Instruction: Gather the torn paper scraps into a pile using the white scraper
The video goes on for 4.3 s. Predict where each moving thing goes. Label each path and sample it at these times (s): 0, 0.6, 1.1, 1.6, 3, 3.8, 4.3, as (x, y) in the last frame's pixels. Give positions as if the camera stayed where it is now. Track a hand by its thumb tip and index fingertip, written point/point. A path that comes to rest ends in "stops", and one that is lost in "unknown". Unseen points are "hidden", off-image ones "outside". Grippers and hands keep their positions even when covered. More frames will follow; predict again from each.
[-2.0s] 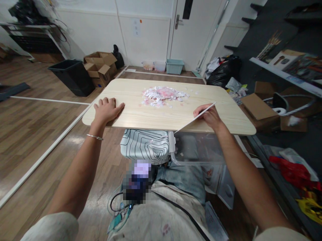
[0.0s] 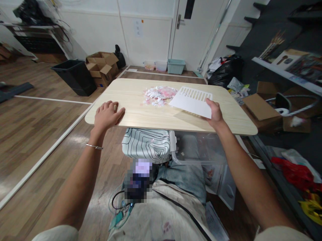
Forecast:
white slotted plastic scraper: (192, 102) (190, 106) (190, 104) (189, 108) (189, 109) (187, 109) (186, 111)
right hand: (203, 97)/(203, 104) (199, 99)/(202, 108) (199, 98)/(202, 108) (195, 100)/(202, 109) (195, 103)/(195, 106) (193, 104)/(193, 109) (190, 108)/(190, 110)

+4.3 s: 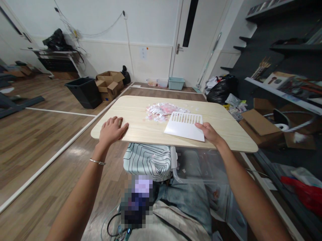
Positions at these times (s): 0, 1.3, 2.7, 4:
right hand: (190, 123)/(190, 126) (192, 126)/(190, 129) (186, 130)/(187, 124) (184, 133)/(187, 126)

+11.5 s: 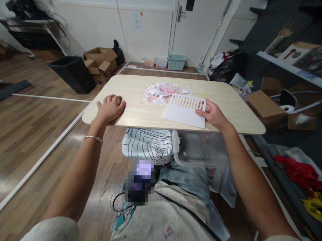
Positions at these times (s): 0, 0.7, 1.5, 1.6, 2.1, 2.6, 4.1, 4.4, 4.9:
left hand: (124, 100)/(122, 98) (124, 101)/(120, 97) (120, 99)/(117, 98) (117, 98)/(116, 102) (118, 107)/(98, 102) (113, 97)/(111, 101) (123, 98)/(112, 96) stops

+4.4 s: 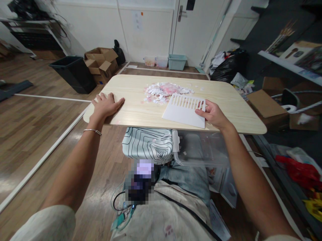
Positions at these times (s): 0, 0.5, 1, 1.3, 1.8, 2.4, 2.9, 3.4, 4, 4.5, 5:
white slotted plastic scraper: (186, 110) (186, 110) (186, 111) (186, 111) (186, 111) (186, 111) (186, 111) (186, 111) (186, 111) (186, 111) (190, 105)
right hand: (191, 112)/(196, 107) (191, 112)/(194, 106) (192, 112)/(194, 107) (191, 112)/(194, 107) (191, 113)/(194, 106) (191, 113)/(193, 106) (191, 112)/(194, 106) (191, 113)/(194, 106) (191, 112)/(194, 106) (192, 113)/(195, 106) (199, 104)/(197, 100)

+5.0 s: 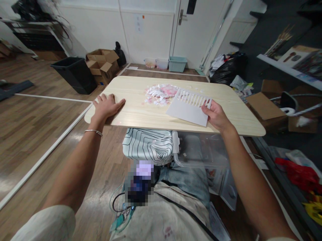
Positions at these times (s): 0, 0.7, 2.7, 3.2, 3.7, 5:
white slotted plastic scraper: (190, 107) (193, 105) (186, 99) (187, 99) (182, 105) (179, 113)
right hand: (199, 106)/(197, 102) (202, 102)/(202, 101) (193, 105)/(193, 100) (195, 106)/(193, 100) (187, 112)/(188, 109) (186, 117)/(184, 114)

